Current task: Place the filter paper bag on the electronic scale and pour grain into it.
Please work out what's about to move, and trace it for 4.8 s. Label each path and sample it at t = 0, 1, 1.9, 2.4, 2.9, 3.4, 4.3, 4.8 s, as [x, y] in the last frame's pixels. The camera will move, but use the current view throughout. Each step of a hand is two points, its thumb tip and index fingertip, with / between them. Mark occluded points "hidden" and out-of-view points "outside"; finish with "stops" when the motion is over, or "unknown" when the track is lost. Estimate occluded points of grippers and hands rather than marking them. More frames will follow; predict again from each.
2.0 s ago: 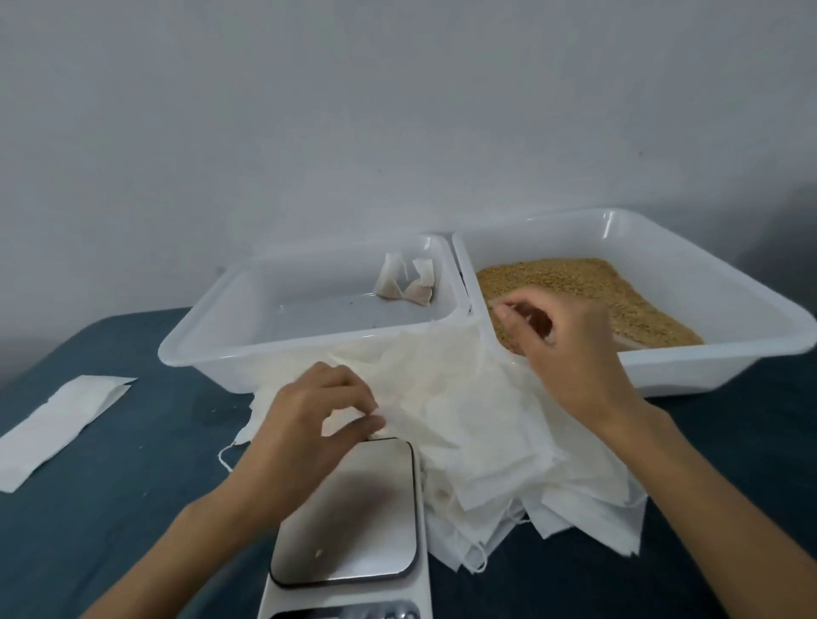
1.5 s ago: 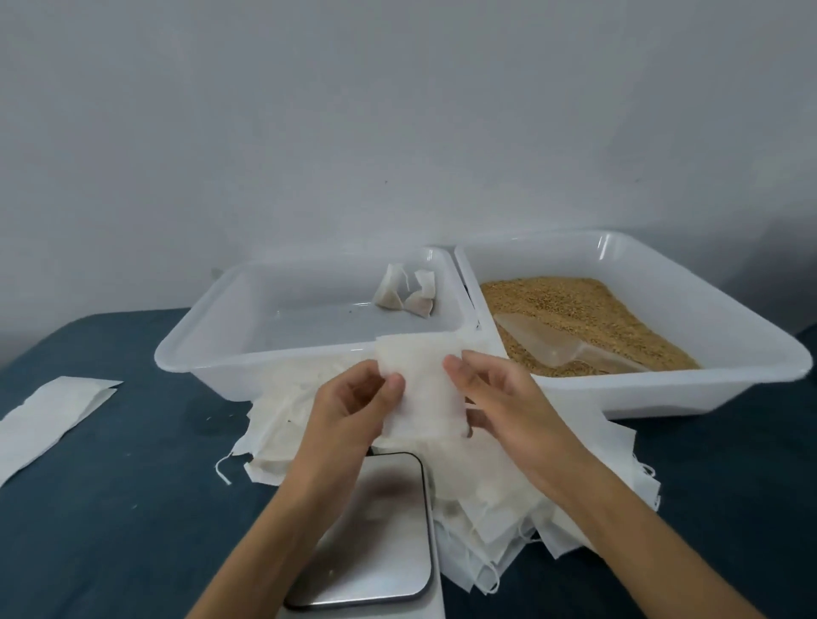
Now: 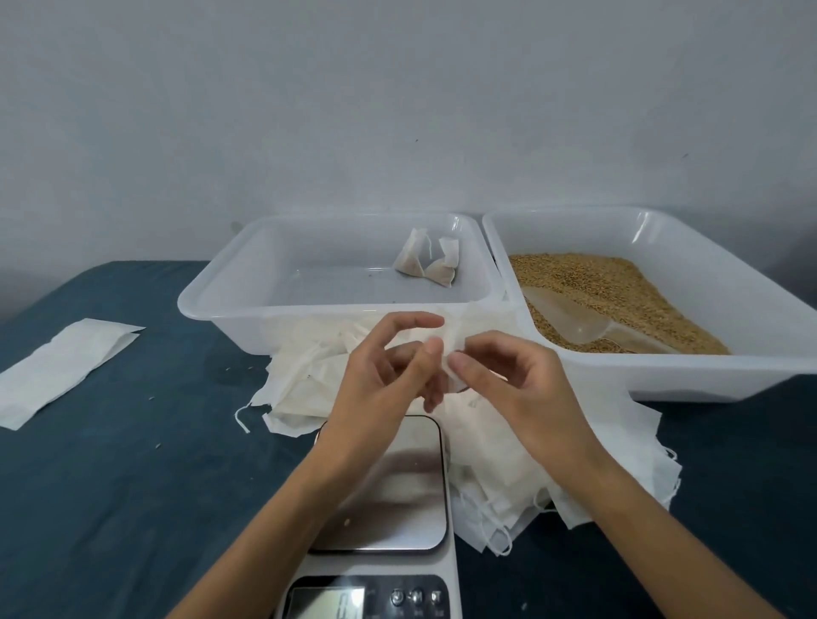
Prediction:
white filter paper bag: [449, 357] [447, 335] [432, 357] [444, 343] [458, 335] [442, 337] [418, 384] [395, 428]
clear plastic scoop: [590, 323] [590, 323] [590, 323] [590, 323] [590, 323] [590, 323] [590, 323] [607, 311]
left hand: [436, 342]/[441, 329] [424, 346]/[425, 355] [413, 336]/[426, 350] [413, 333]/[414, 354] [431, 346]/[427, 354] [403, 327]/[416, 346] [368, 369]/[374, 360] [447, 441]/[433, 377]
right hand: [452, 357]/[449, 359] [477, 341]/[475, 351] [460, 360]/[470, 381] [483, 349]/[482, 344] [505, 321]/[493, 333] [491, 335]/[489, 328] [465, 349]/[433, 389] [391, 298]/[407, 398]

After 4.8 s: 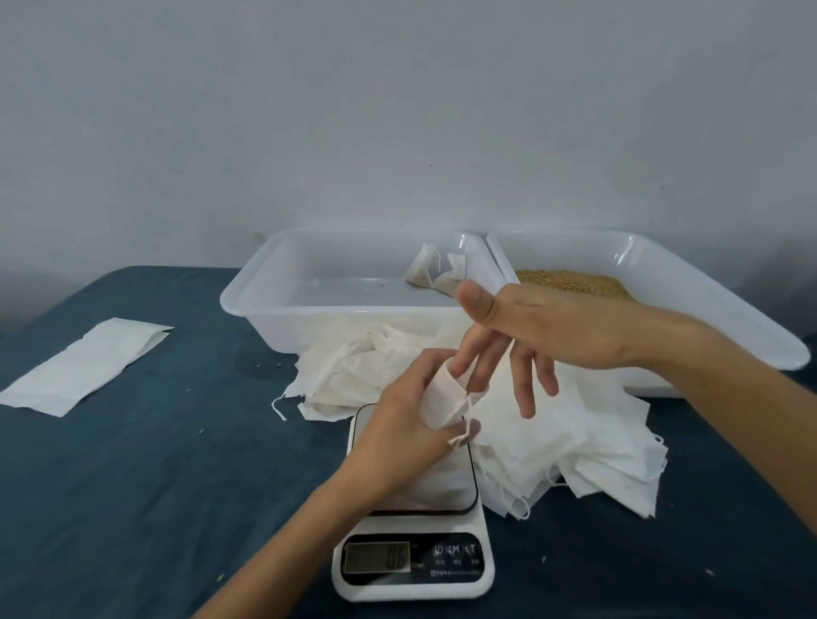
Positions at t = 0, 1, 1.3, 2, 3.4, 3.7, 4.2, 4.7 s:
clear plastic scoop: [608, 314] [625, 302] [605, 318] [595, 309] [516, 333] stops
left hand: [477, 419]/[465, 365] [468, 405]/[459, 371] [482, 408]/[460, 370] stops
right hand: [464, 287]/[452, 377] [677, 291]/[646, 266] [636, 315]/[620, 307] [631, 329]/[623, 301] [565, 320]/[536, 298] stops

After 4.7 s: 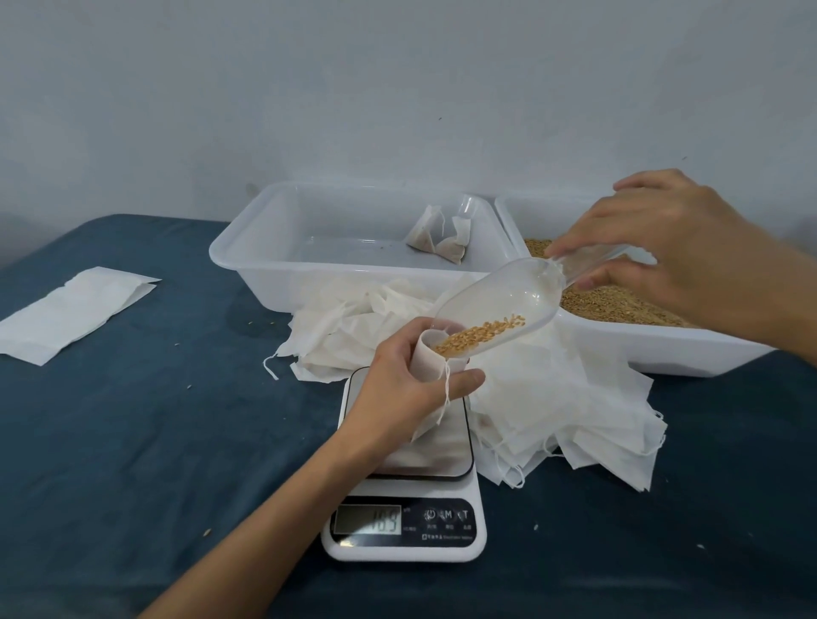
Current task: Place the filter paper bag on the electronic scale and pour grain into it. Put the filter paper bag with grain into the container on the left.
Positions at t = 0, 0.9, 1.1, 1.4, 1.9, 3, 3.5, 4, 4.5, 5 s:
white filter paper bag: [434, 378] [432, 378] [431, 380] [433, 381] [432, 380] [426, 379] [428, 379] [445, 364] [434, 221] [459, 255]
clear plastic scoop: [521, 297] [519, 296] [520, 294] [519, 295] [517, 291] [516, 273] [529, 253] [601, 290] [585, 292] [581, 298]
left hand: [484, 380]/[465, 338] [479, 381]/[461, 333] [481, 377]/[464, 332] [483, 379]/[463, 336] [479, 376]/[462, 333] [471, 367]/[453, 327] [469, 366]/[453, 325] [437, 314]/[469, 335] [426, 189]/[430, 213] [460, 234]/[446, 237]
right hand: [578, 287]/[550, 257] [581, 283]/[552, 254] [584, 279]/[554, 254] [583, 283]/[553, 254] [581, 274]/[553, 246] [588, 229]/[571, 218] [586, 269]/[585, 235] [623, 301]/[632, 291] [608, 298]/[621, 280] [606, 294]/[618, 277]

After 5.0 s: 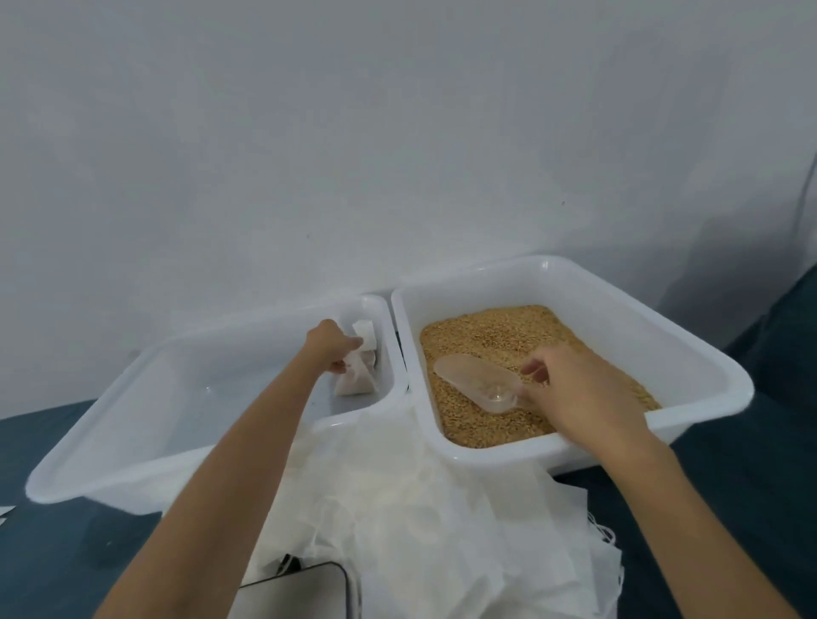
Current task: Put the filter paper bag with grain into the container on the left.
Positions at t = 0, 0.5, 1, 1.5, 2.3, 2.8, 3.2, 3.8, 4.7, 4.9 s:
white filter paper bag: hidden hidden [330, 419] [332, 451] [334, 473] [343, 478] [331, 476] [304, 491] [321, 500] [322, 497]
clear plastic scoop: [495, 387] [492, 386] [473, 405] stops
left hand: [359, 342]/[345, 350] [376, 448]/[375, 421] [285, 424]/[298, 440] [311, 482]/[295, 481] [311, 475]/[314, 515] [322, 499]/[335, 479] [317, 485]/[320, 480] [270, 469]/[290, 500] [282, 465]/[304, 479] [284, 467]/[304, 479]
right hand: [511, 385]/[520, 359] [521, 364]/[523, 353] [405, 391]/[405, 351] [363, 457]/[360, 450] [355, 464]/[376, 459] [335, 473]/[340, 482] [363, 465]/[376, 461] [325, 493]/[335, 513] [331, 504]/[374, 536] [330, 496]/[364, 532]

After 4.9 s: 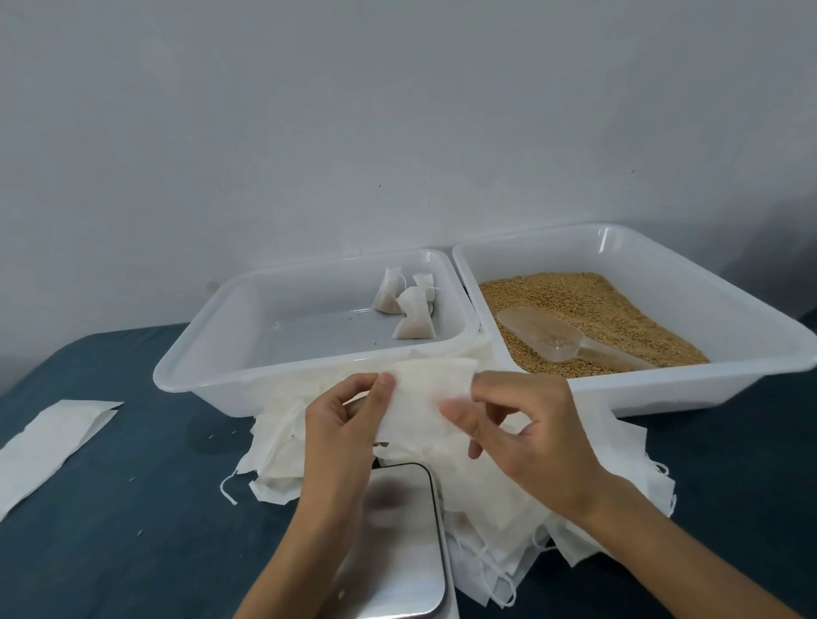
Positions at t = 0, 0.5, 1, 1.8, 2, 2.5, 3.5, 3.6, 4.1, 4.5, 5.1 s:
white filter paper bag: [426, 400] [428, 399] [435, 422] [378, 451] [377, 455] [372, 460] [366, 455] [367, 459] [376, 459] [381, 463] [392, 472]
clear plastic scoop: [560, 338] [560, 338] [560, 338] [561, 337] [569, 317] [595, 325] [579, 307] [570, 307] [485, 374] [475, 378] [464, 382]
left hand: [388, 375]/[404, 388] [381, 372]/[398, 376] [455, 433]/[459, 368] [423, 450]/[404, 403] [417, 453]/[405, 411] [419, 456]/[402, 419] [424, 456]/[404, 418] [414, 457]/[406, 418] [423, 462]/[409, 427] [428, 472]/[415, 440] [442, 473]/[429, 434]
right hand: [444, 393]/[466, 428] [463, 376]/[483, 417] [464, 356]/[448, 399] [576, 357]/[606, 352] [597, 336]/[621, 332] [649, 306]/[627, 315] [614, 325]/[603, 312] [607, 326]/[596, 305] [530, 381]/[499, 355] [526, 364]/[492, 341] [517, 346]/[476, 332]

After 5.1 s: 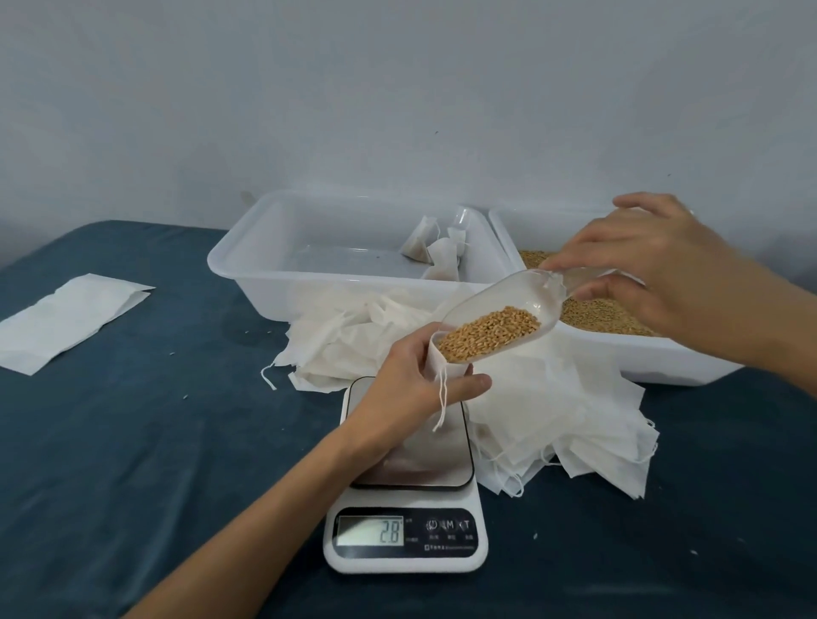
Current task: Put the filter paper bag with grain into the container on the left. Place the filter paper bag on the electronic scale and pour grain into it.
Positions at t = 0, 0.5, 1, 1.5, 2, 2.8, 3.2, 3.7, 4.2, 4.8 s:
white filter paper bag: [442, 375] [443, 375] [438, 382] [438, 383] [435, 380] [413, 240] [408, 262] [432, 251] stops
white filter paper bag: hidden hidden hidden hidden hidden hidden hidden hidden [525, 369] [482, 294]
clear plastic scoop: [521, 310] [520, 307] [518, 306] [508, 310] [511, 305] [587, 299] [579, 303] [587, 300] [609, 308] [609, 308]
left hand: [488, 381]/[479, 349] [486, 377]/[475, 349] [484, 379]/[474, 342] [487, 380]/[470, 328] [474, 374]/[463, 330] [427, 213]/[431, 228] [422, 247]/[412, 248] [454, 255]/[459, 259] [517, 360]/[522, 353] [439, 277]/[446, 287]
right hand: [581, 283]/[545, 267] [586, 282]/[551, 264] [583, 280]/[552, 264] [576, 280]/[544, 262] [577, 273]/[552, 258] [609, 307]/[609, 292] [599, 306]/[601, 291] [602, 285]/[604, 280] [543, 269]/[534, 262] [518, 289]/[509, 301]

